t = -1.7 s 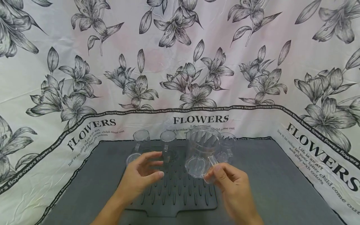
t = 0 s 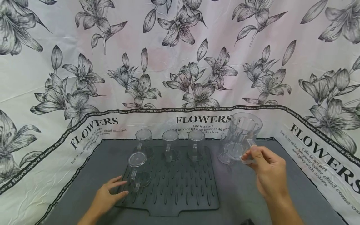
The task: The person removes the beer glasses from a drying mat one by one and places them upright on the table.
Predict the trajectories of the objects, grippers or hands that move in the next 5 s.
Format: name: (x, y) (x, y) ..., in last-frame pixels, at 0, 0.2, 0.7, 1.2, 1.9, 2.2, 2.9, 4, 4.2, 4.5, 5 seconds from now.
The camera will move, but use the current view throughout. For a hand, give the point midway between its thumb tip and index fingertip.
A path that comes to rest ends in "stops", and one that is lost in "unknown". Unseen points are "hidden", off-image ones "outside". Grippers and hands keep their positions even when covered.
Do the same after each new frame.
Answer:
clear beer mug: (241, 137) (244, 136) (246, 133) (256, 129) (256, 137) (253, 142) (252, 148) (249, 148) stops
left hand: (132, 185) (132, 189) (131, 195) stops
right hand: (251, 149) (253, 148) (255, 144) (263, 139) (263, 144) (261, 149) (257, 154) (273, 148) (270, 147) (262, 148) (242, 150)

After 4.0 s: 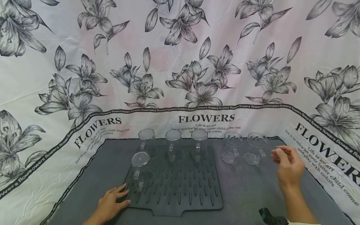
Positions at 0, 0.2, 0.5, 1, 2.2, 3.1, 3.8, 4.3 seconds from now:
right hand: (278, 147) (274, 147) (266, 148) (246, 150) (180, 162) (154, 175) (143, 178) (139, 179)

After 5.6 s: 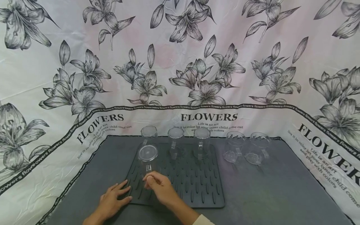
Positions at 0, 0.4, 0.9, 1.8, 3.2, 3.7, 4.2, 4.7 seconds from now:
clear beer mug: (149, 162) (162, 157) (185, 150) (213, 142) (211, 148) (204, 151) (199, 153) (189, 149)
left hand: (136, 191) (136, 191) (136, 191) (136, 191) (153, 166) (179, 147) (183, 148) (173, 147)
right hand: (149, 178) (162, 175) (186, 171) (213, 162) (205, 170) (200, 174) (196, 176) (209, 162)

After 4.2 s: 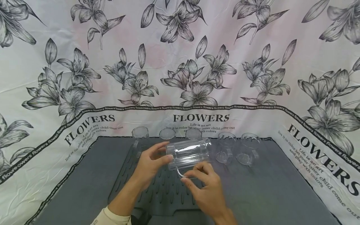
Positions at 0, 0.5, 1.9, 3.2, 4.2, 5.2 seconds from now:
clear beer mug: (188, 154) (179, 150) (182, 159) (215, 149) (237, 142) (264, 131)
left hand: (173, 149) (162, 148) (177, 167) (137, 176) (128, 191) (127, 192)
right hand: (185, 177) (199, 163) (196, 172) (227, 163) (250, 156) (276, 142)

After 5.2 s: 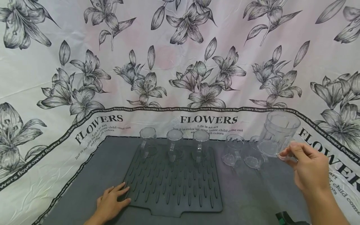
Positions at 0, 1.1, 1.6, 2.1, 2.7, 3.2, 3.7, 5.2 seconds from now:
clear beer mug: (277, 134) (294, 134) (287, 145) (284, 154) stops
right hand: (288, 146) (303, 139) (297, 150) (292, 158) (292, 161) (312, 154) (311, 146) (229, 145)

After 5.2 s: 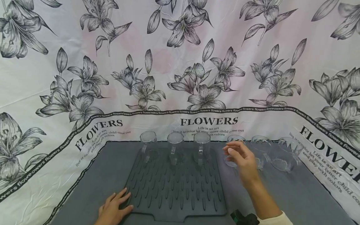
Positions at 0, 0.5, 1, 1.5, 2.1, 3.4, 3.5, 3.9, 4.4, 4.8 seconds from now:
clear beer mug: (201, 148) (201, 148) (201, 148) (201, 148) (201, 148) (212, 144) (213, 144) (215, 146) (218, 147) (224, 144)
right hand: (230, 146) (215, 148) (209, 151) (204, 154) (200, 155) (210, 157) (211, 157) (214, 163) (218, 167) (224, 165)

